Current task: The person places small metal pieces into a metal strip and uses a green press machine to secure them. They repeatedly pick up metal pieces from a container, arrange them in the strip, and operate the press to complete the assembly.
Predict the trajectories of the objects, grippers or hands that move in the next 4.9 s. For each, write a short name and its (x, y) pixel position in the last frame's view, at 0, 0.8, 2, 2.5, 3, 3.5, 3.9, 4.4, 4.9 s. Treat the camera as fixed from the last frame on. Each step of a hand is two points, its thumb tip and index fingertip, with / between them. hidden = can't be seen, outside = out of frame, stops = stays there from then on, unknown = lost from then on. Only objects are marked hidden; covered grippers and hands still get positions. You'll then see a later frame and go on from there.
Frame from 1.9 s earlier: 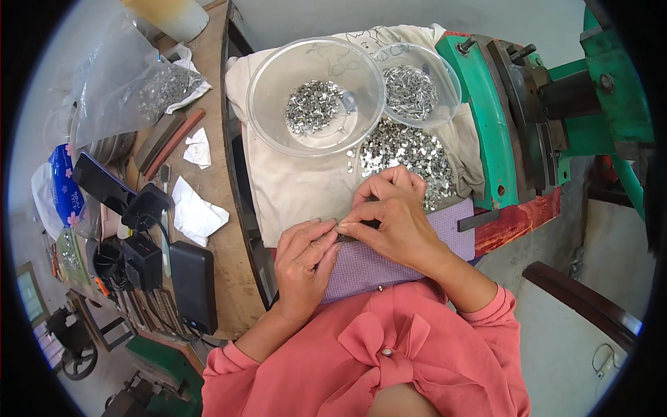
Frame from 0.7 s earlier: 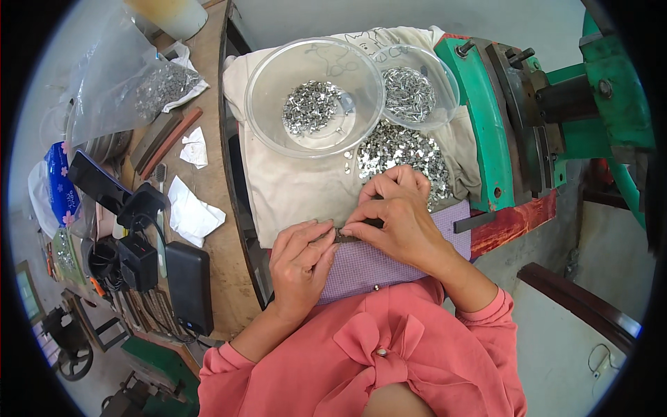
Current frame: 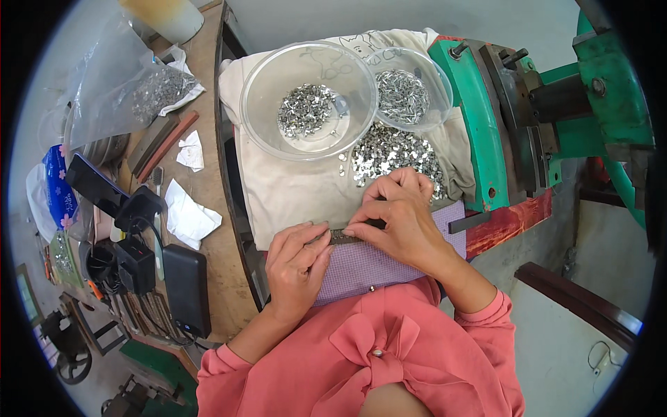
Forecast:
perforated metal strip: (345, 237) (349, 235) (356, 234) (358, 234) stops
right hand: (353, 233)/(360, 222) (363, 232)/(373, 223) (378, 230)/(384, 220) (377, 231)/(384, 221) (388, 230)/(392, 219) (391, 229)/(392, 220) (395, 230)/(398, 220) (399, 226)/(399, 219) (389, 228)/(391, 221)

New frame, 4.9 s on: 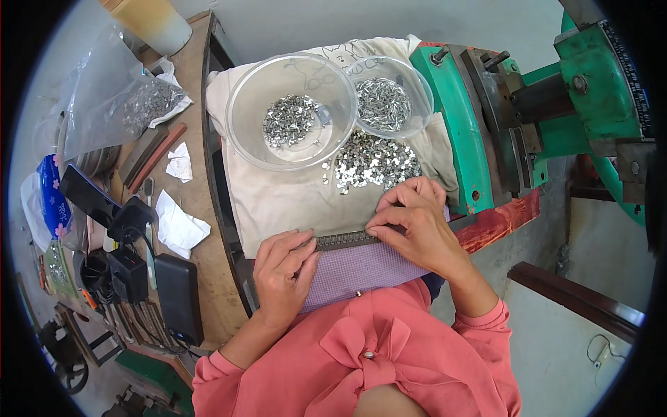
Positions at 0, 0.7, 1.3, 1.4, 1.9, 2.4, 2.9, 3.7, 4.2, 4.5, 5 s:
perforated metal strip: (347, 240) (344, 240) (357, 239) (356, 238) (351, 240) (351, 240) (351, 240) (332, 242) (345, 246) (351, 254) (408, 247)
plain flat metal bar: (463, 222) (463, 222) (463, 222) (463, 222) (454, 225) (448, 226) (402, 247) (342, 246) (348, 238) (353, 250) (421, 245)
left hand: (313, 257)/(313, 244) (313, 258)/(311, 243) (319, 243)/(307, 240) (315, 243)/(304, 239) (304, 241)/(299, 236) (372, 98)/(367, 90) (302, 230)/(300, 229) (327, 245)/(313, 247) (316, 255)/(309, 247) (318, 266)/(317, 251) (352, 253)/(362, 235)
right hand: (374, 234)/(376, 227) (370, 236)/(372, 227) (388, 147)/(393, 130) (392, 123)/(399, 92) (424, 242)/(430, 235) (449, 235)/(457, 213) (406, 257)/(412, 238) (372, 247)/(371, 229) (379, 247)/(385, 229) (377, 258)/(381, 243) (419, 253)/(431, 238)

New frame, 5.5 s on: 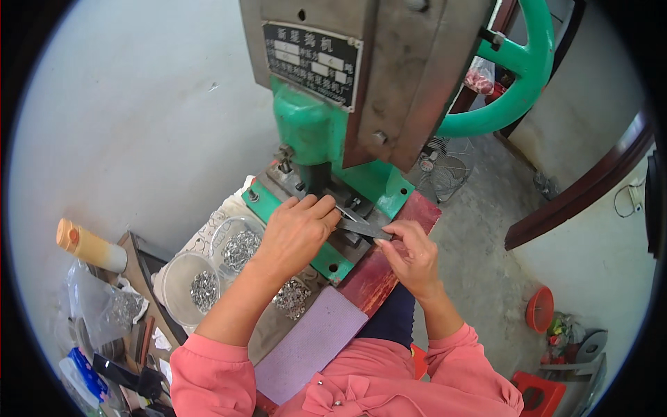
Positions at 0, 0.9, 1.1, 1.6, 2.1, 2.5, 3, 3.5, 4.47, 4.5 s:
perforated metal strip: (360, 227) (376, 246) (367, 238) (346, 217) (346, 214) (343, 215) (342, 214) (349, 226) stops
plain flat metal bar: (361, 224) (378, 245) (369, 236) (346, 213) (345, 211) (342, 212) (341, 211) (349, 223) stops
green press handwheel: (526, 68) (526, 68) (526, 68) (526, 68) (526, 68) (526, 68) (526, 68) outside outside outside
sliding steel die block: (351, 214) (351, 214) (351, 214) (351, 214) (351, 214) (351, 214) (351, 214) (343, 222) (334, 204) (334, 204)
left hand: (326, 231)/(330, 217) (353, 235)/(350, 231) (354, 255)/(362, 236) (348, 256)/(359, 228) (350, 257)/(359, 229) (349, 257)/(359, 229) (347, 257)/(358, 229) (357, 257)/(314, 208) (339, 217)/(300, 178) (340, 217)/(301, 177)
right hand: (379, 240)/(388, 227) (388, 262)/(398, 252) (371, 250)/(378, 238) (360, 208)/(357, 200) (359, 200)/(358, 201) (360, 200)/(360, 202) (371, 192)/(365, 189) (545, 87)/(541, 79) outside outside

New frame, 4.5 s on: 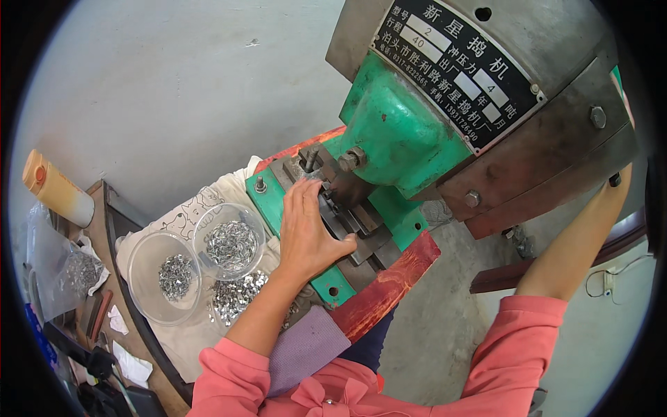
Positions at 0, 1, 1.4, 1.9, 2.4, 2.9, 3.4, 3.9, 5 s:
perforated metal strip: (360, 250) (360, 250) (360, 250) (360, 250) (360, 250) (360, 250) (368, 252) (402, 311) (121, 256)
plain flat metal bar: (361, 248) (361, 248) (361, 248) (361, 248) (361, 248) (361, 248) (368, 249) (400, 308) (204, 307)
green press handwheel: (618, 81) (616, 86) (615, 88) (607, 85) (587, 142) (547, 177) stops
sliding steel die block: (347, 221) (344, 219) (343, 219) (354, 255) (355, 254) (358, 253) stops
right hand: (612, 88)/(606, 87) (604, 110)/(603, 108) (576, 157)/(584, 149) (604, 128)/(599, 126) (546, 177)/(549, 177) (379, 230)/(375, 231) (383, 271)/(396, 271) (424, 319)/(420, 319) (235, 290)/(231, 275)

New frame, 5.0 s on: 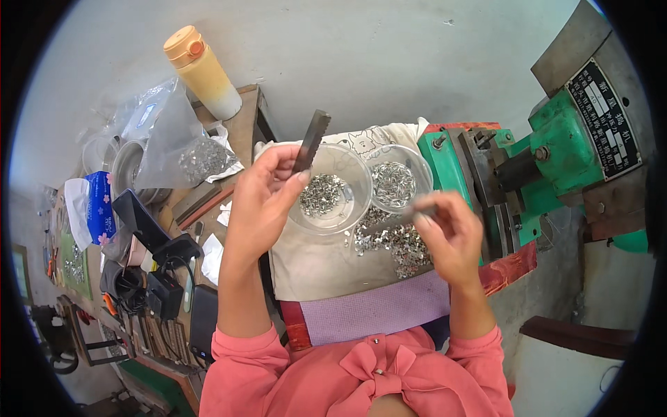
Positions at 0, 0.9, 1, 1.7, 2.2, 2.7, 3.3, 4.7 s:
perforated metal strip: (310, 146) (383, 304) (383, 305) (384, 305) (384, 305) (384, 305) (380, 305) (375, 297)
plain flat metal bar: (396, 220) (428, 300) (426, 301) (449, 285) stops
left hand: (306, 178)/(307, 153) (361, 316)/(359, 301) (361, 315)/(359, 301) (360, 289)/(361, 283) (356, 280)/(354, 276) (393, 189)/(395, 186) (373, 267)/(373, 260) (352, 304)/(352, 297)
right hand: (413, 219)/(417, 204) (433, 288)/(441, 282) (428, 290)/(434, 283) (417, 280)/(421, 275) (417, 262)/(422, 261) (415, 269)/(420, 267) (387, 303)/(391, 292) (378, 260)/(383, 257)

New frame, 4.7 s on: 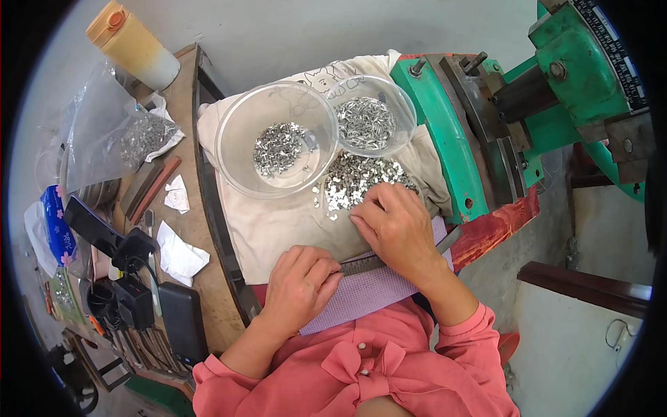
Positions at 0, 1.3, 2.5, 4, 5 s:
left hand: (335, 276)/(333, 269) (330, 229)/(326, 223) (325, 243)/(323, 236) (339, 276)/(341, 269) (321, 246)/(323, 236)
right hand: (358, 219)/(363, 215) (364, 229)/(366, 220) (356, 236)/(355, 227) (368, 271)/(372, 263) (374, 268)/(381, 262)

